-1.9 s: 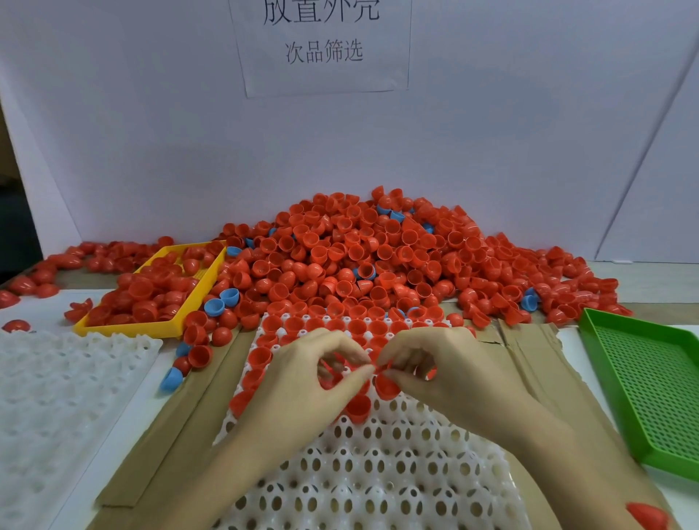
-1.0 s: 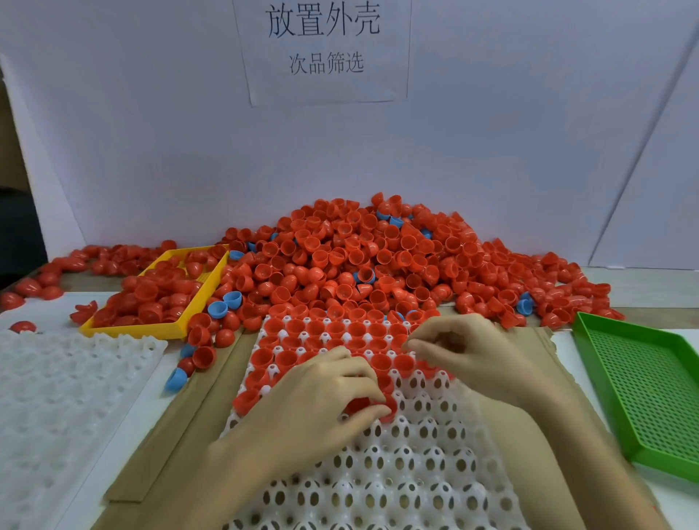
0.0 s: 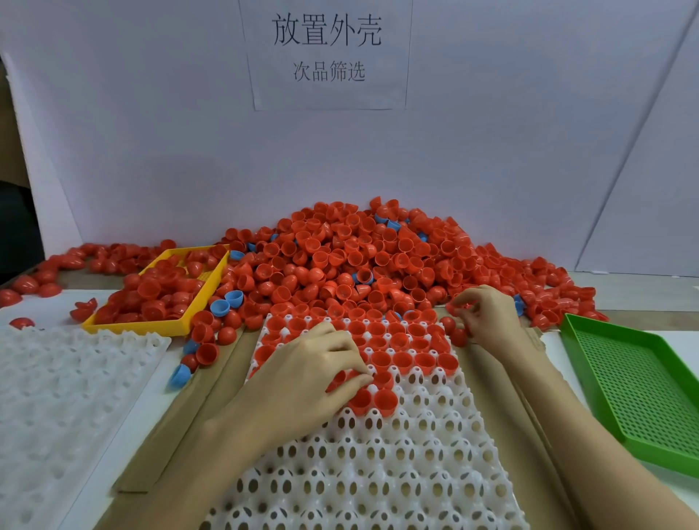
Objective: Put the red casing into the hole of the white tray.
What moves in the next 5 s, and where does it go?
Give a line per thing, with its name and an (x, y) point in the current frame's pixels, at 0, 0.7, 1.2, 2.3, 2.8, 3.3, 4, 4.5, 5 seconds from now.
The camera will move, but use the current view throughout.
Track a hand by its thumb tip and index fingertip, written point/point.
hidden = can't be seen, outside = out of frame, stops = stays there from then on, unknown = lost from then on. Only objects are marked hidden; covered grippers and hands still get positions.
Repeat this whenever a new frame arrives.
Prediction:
red casing: (463, 310) (359, 343) (153, 291) (121, 321) stops
pair of red casings: hidden hidden hidden (310, 271) (364, 331) (379, 339) (421, 382) (430, 381) (430, 381)
left hand: (375, 375)/(371, 377) (372, 352)/(373, 331) (160, 301)/(137, 277) (276, 311)/(279, 310) (368, 356)/(367, 316) (382, 369)/(365, 345) (307, 316)/(293, 329) (309, 329)/(298, 343) (312, 330)/(301, 344)
right hand: (457, 311)/(454, 306) (376, 349)/(368, 338) (396, 329)/(383, 335) (324, 275)/(312, 264) (378, 328)/(355, 323) (367, 355)/(368, 341) (409, 398)/(404, 385) (404, 382)/(406, 379) (447, 337)/(435, 318)

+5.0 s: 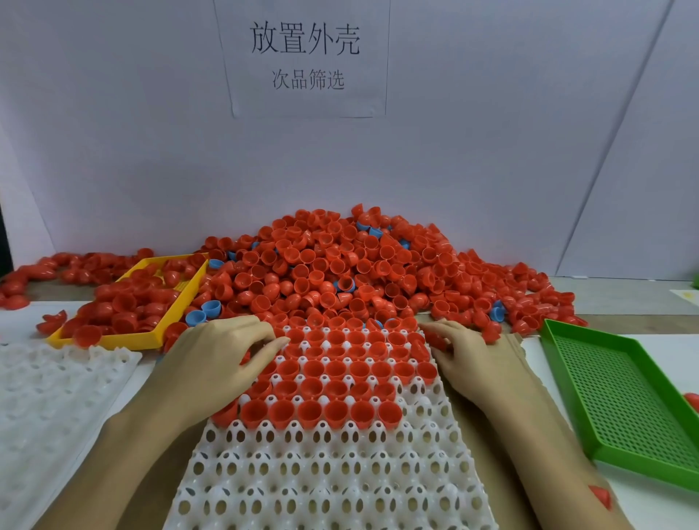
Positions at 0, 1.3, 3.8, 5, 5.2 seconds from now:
pair of red casings: (437, 340) (350, 358) (426, 388) stops
pair of red casings: hidden hidden hidden (373, 292) (359, 315)
left hand: (285, 342)/(274, 356) (337, 360)/(346, 332) (243, 333)/(244, 328) (281, 335)/(288, 326) (315, 354)/(330, 324)
right hand: (428, 344)/(415, 326) (357, 367)/(350, 343) (420, 385)/(417, 376) (382, 304)/(379, 300) (374, 323)/(367, 317)

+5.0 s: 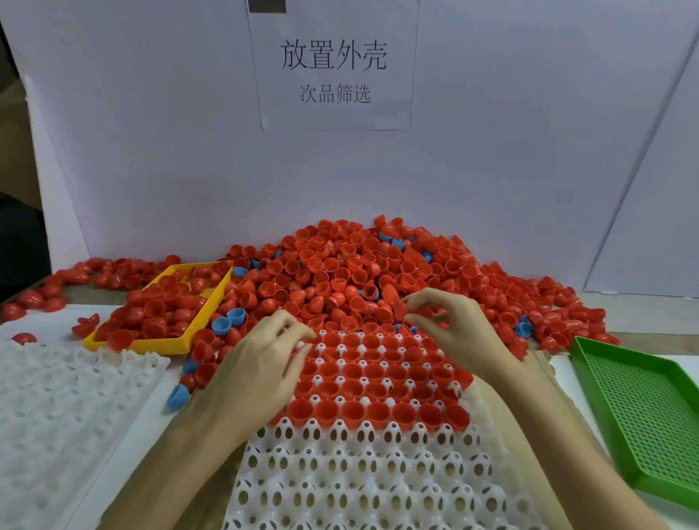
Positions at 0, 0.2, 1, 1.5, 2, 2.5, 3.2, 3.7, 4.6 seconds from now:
pair of red casings: (398, 304) (385, 327) (368, 348) (350, 374) (476, 391) (475, 410) stops
pair of red casings: hidden hidden hidden hidden hidden hidden (466, 325) (454, 318) (342, 338)
left hand: (308, 345)/(315, 336) (342, 366)/(358, 336) (355, 360)/(365, 343) (336, 327)/(353, 380) (286, 301)/(328, 334) (274, 300)/(313, 340) (264, 294)/(304, 335) (313, 325)/(325, 342) (338, 356)/(338, 334)
right hand: (407, 316)/(405, 312) (401, 336)/(394, 330) (382, 351)/(375, 335) (366, 377)/(352, 361) (478, 393)/(471, 386) (477, 415)/(463, 399) (485, 338)/(466, 334) (473, 320)/(452, 317) (401, 338)/(373, 325)

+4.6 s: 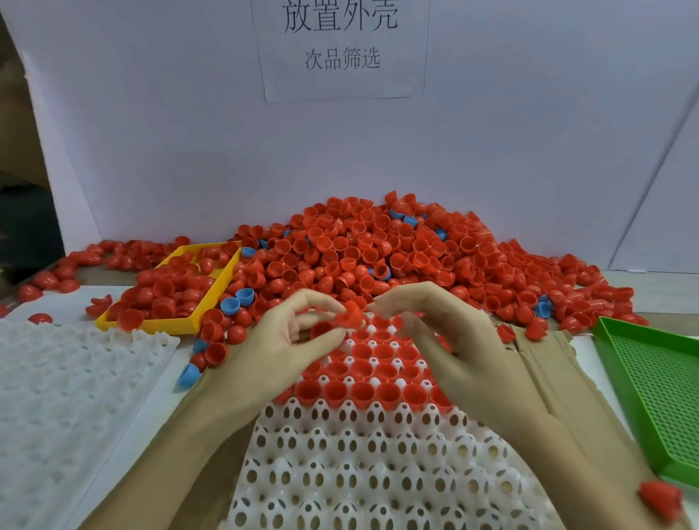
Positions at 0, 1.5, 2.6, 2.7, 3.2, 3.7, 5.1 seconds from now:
pair of red casings: (349, 317) (270, 435) (266, 439) stops
red casing: hidden hidden (408, 281) (413, 279) (362, 345) (165, 291) hidden
left hand: (346, 336)/(346, 313) (266, 439)/(270, 425) (308, 333)/(261, 362) (306, 325)/(267, 355) (379, 359)/(376, 332) (176, 300)/(152, 284) (303, 327)/(302, 326)
right hand: (413, 318)/(383, 304) (414, 321)/(395, 317) (412, 280)/(401, 276) (418, 276)/(407, 271) (378, 343)/(355, 327) (434, 313)/(413, 312) (461, 293)/(449, 279)

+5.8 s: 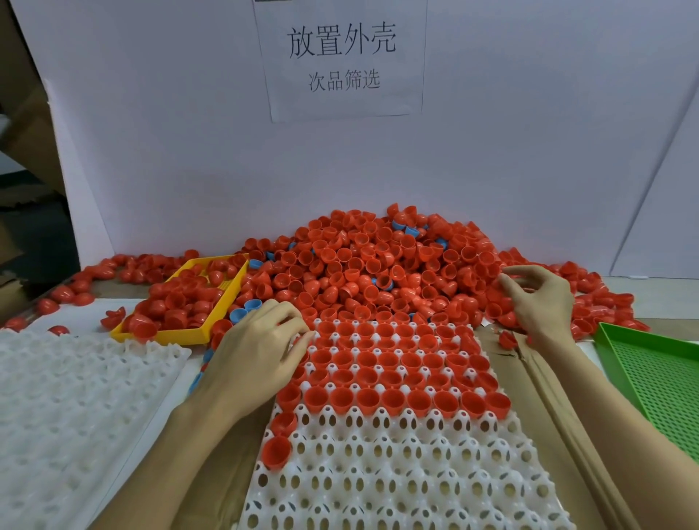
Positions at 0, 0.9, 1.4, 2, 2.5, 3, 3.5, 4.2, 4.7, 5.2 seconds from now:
pair of red casings: (500, 290) (371, 329) (329, 357) (312, 409) (297, 446) (307, 444) stops
pair of red casings: hidden hidden hidden hidden hidden hidden (465, 293) (389, 326) (374, 371) (340, 442)
left hand: (309, 335)/(305, 338) (373, 354)/(363, 325) (327, 306)/(345, 326) (311, 308)/(320, 329) (292, 313)/(292, 320) (290, 317)/(292, 324) (288, 318)/(289, 327) (357, 329)/(364, 314) (368, 379)/(383, 361) (345, 441)/(346, 435)
right hand: (501, 275)/(505, 271) (393, 330)/(382, 315) (367, 357)/(351, 349) (333, 401)/(322, 389) (307, 423)/(309, 424) (475, 294)/(458, 286) (461, 299)/(464, 287) (417, 319)/(395, 313) (400, 334)/(372, 341) (448, 315)/(423, 321)

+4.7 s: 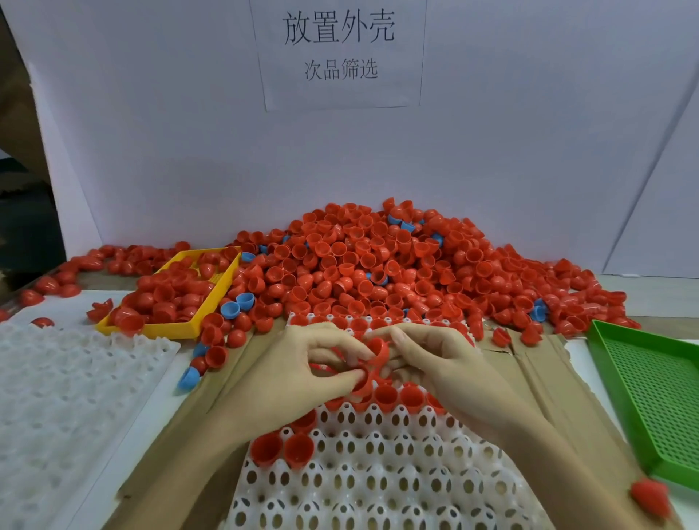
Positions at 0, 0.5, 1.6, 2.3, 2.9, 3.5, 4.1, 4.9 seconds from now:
pair of red casings: (367, 367) (332, 438) stops
pair of red casings: hidden hidden hidden (426, 287) (432, 302) (380, 359) (375, 379) (369, 371)
left hand: (361, 375)/(376, 357) (337, 438)/(337, 432) (305, 326)/(270, 362) (311, 334)/(270, 369) (313, 328)/(276, 365) (360, 349)/(377, 353) (368, 383)/(384, 367) (366, 355)/(367, 361)
right hand: (394, 330)/(366, 336) (443, 311)/(418, 316) (441, 280)/(428, 272) (433, 291)/(425, 277) (467, 306)/(433, 295) (423, 351)/(381, 361) (419, 357)/(376, 361) (374, 381)/(374, 377)

